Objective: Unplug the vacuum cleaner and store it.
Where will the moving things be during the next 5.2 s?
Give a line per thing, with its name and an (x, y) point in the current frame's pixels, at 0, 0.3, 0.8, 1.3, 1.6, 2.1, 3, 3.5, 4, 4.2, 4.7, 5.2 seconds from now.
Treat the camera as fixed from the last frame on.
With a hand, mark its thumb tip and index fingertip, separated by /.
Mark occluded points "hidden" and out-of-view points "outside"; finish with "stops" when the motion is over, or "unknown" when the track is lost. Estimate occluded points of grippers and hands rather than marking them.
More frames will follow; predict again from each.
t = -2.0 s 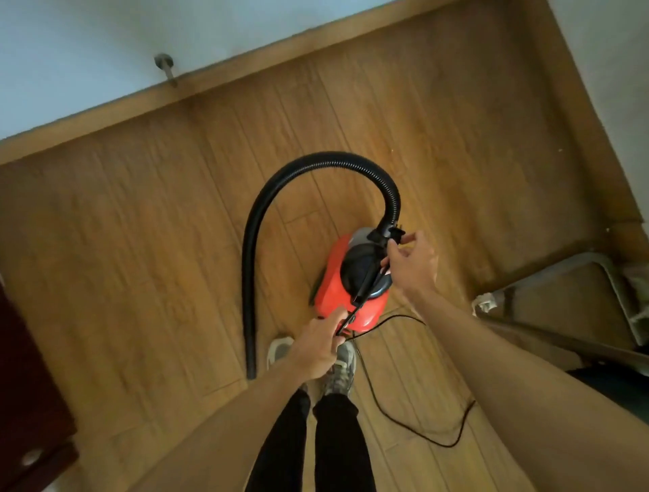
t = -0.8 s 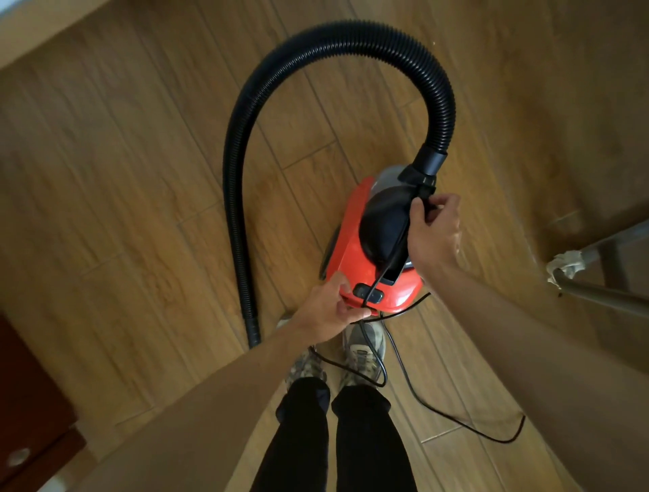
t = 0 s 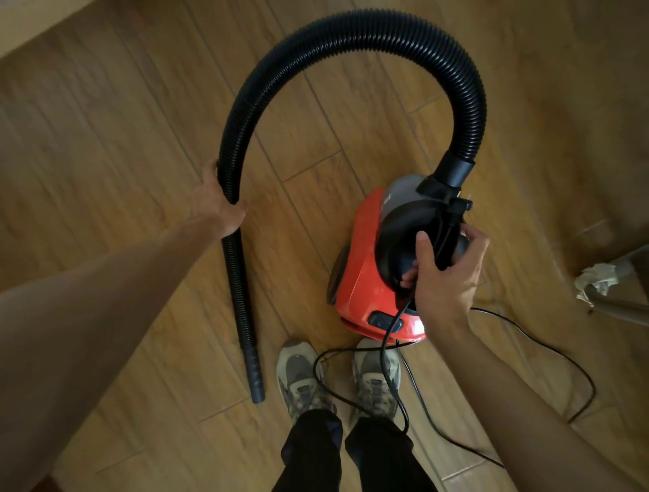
red vacuum cleaner with black hose and cord: (393, 259) (393, 259) (388, 246) hidden hidden hidden hidden hidden hidden hidden hidden hidden
left hand: (242, 201)/(214, 160) (246, 197)/(233, 177) (204, 185)/(180, 162) unknown
right hand: (425, 232)/(454, 228) (428, 231)/(451, 231) (424, 172)/(436, 167) unknown

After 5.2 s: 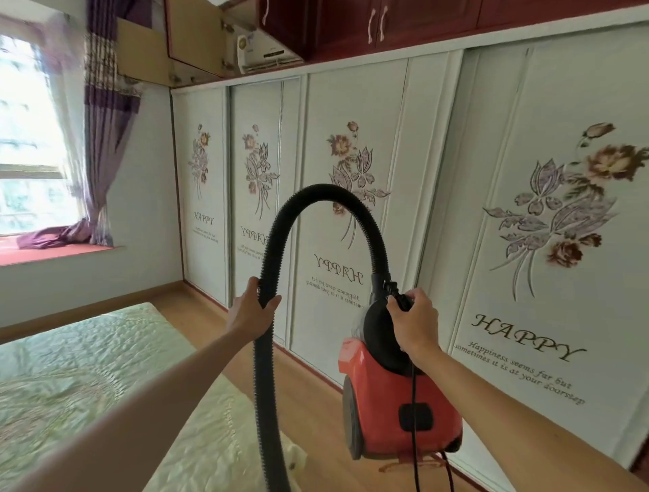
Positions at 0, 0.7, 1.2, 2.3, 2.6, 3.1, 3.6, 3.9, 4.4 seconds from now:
red vacuum cleaner with black hose and cord: (396, 383) (364, 294) (354, 262) (288, 231) (268, 227) (235, 217) (206, 216) (201, 211) (199, 208)
left hand: (277, 297)/(264, 289) (290, 252)/(281, 247) (292, 232)/(282, 228) (241, 213)/(233, 212) (223, 212)/(217, 211) (190, 205)/(183, 205) (163, 202)/(157, 201) (160, 198)/(154, 197) (164, 197)/(157, 194)
right hand: (391, 295)/(399, 301) (361, 243)/(367, 246) (347, 225)/(351, 227) (280, 204)/(283, 207) (260, 202)/(263, 203) (225, 196)/(228, 198) (198, 196)/(201, 197) (195, 192)/(198, 194) (193, 192)/(196, 193)

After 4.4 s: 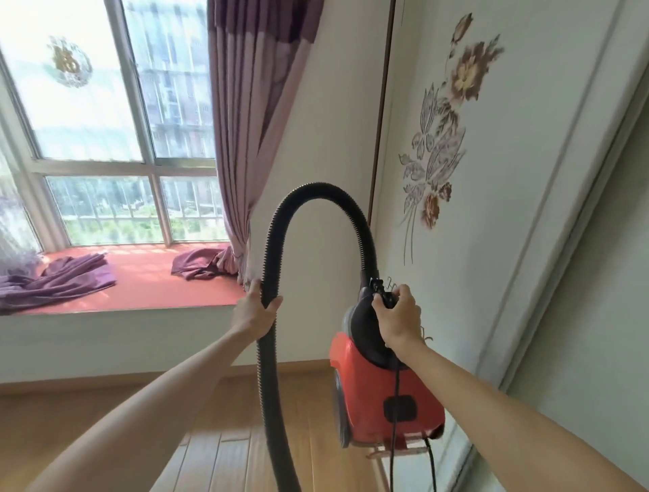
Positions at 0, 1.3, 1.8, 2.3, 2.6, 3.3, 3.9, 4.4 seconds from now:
red vacuum cleaner with black hose and cord: (383, 371) (337, 326) (335, 340) (339, 354) (340, 368) (335, 376) stops
left hand: (279, 297)/(264, 281) (290, 296)/(284, 293) (296, 323)/(291, 320) (304, 353)/(301, 350) (302, 364)/(299, 361) (299, 368)/(295, 365) (298, 370)/(293, 366) (298, 374)/(292, 371)
right hand: (378, 291)/(387, 298) (342, 298)/(346, 301) (339, 324)/(342, 325) (341, 342)/(344, 342) (340, 356)/(344, 356) (335, 363)/(339, 364) (335, 363)/(339, 365) (335, 369)/(338, 370)

